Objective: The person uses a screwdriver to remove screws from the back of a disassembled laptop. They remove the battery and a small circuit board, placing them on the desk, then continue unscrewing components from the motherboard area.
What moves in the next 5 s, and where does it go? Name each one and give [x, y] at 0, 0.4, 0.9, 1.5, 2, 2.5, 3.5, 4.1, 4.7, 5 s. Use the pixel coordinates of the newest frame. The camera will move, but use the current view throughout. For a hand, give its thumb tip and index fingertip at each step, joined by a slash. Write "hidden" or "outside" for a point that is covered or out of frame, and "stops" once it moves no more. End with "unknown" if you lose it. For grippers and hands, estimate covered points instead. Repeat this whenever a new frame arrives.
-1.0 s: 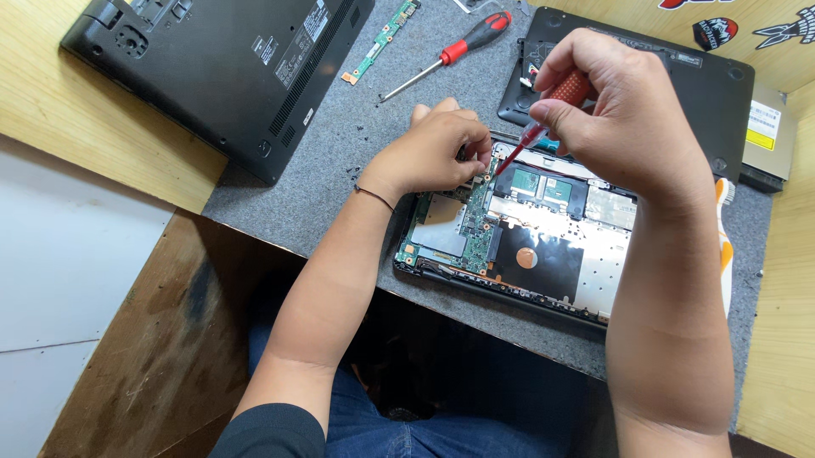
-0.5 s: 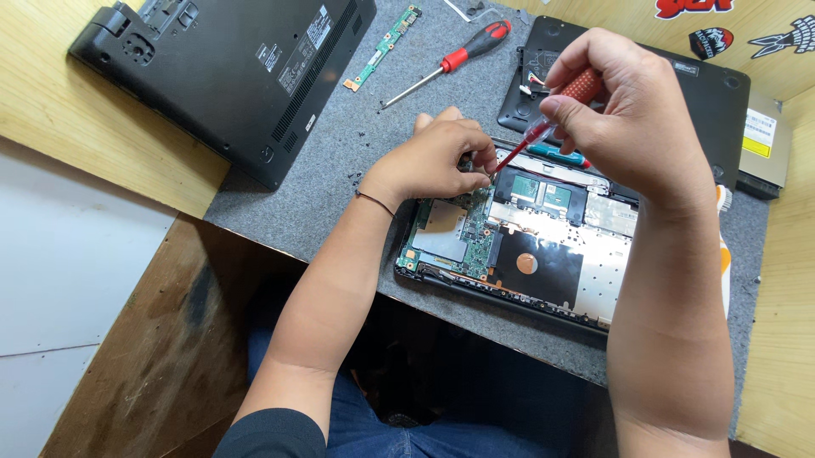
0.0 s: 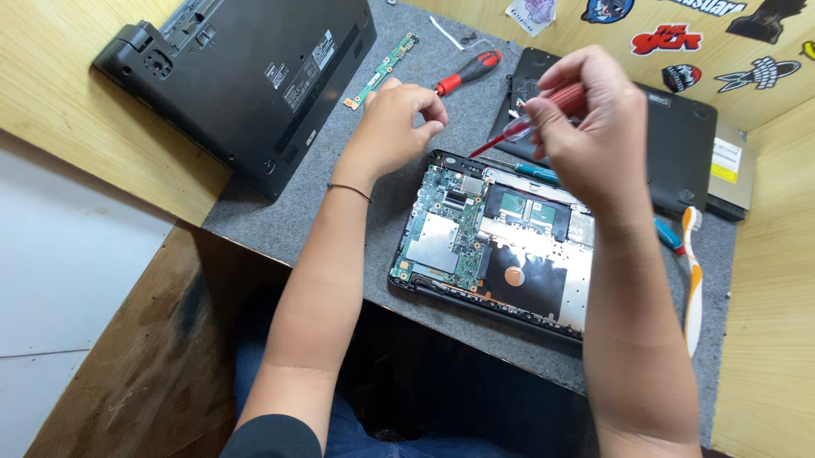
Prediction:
red screwdriver with translucent dotted handle: [525, 125] [494, 131] [485, 132] [469, 132] [459, 113] [456, 112] [454, 115] [464, 115] [500, 140] [503, 133]
left hand: [438, 127]/[443, 128] [423, 132]/[427, 132] [419, 137]/[415, 135] [413, 142]/[408, 138] [443, 94]/[464, 87] [475, 129]/[466, 117] [466, 137]/[468, 104] [450, 107]/[464, 98] [452, 145]/[459, 144] [450, 144]/[459, 145]
right hand: [528, 103]/[544, 93] [492, 119]/[500, 117] [486, 123]/[495, 117] [467, 125]/[483, 118] [449, 85]/[479, 95] [470, 131]/[454, 97] [456, 107]/[472, 76] [494, 93]/[471, 91] [537, 118]/[519, 112] [543, 109]/[524, 105]

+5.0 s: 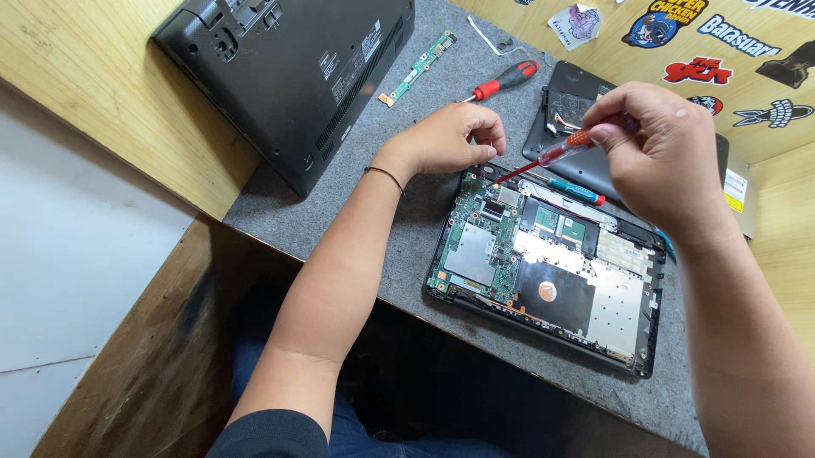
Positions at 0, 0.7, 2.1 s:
red screwdriver with translucent dotted handle: [558, 151] [536, 173] [511, 192]
left hand: [489, 153]/[498, 156] [447, 141]/[445, 142] [524, 188]/[527, 197]
right hand: [602, 133]/[586, 126] [578, 157]/[553, 150] [552, 184]/[509, 179]

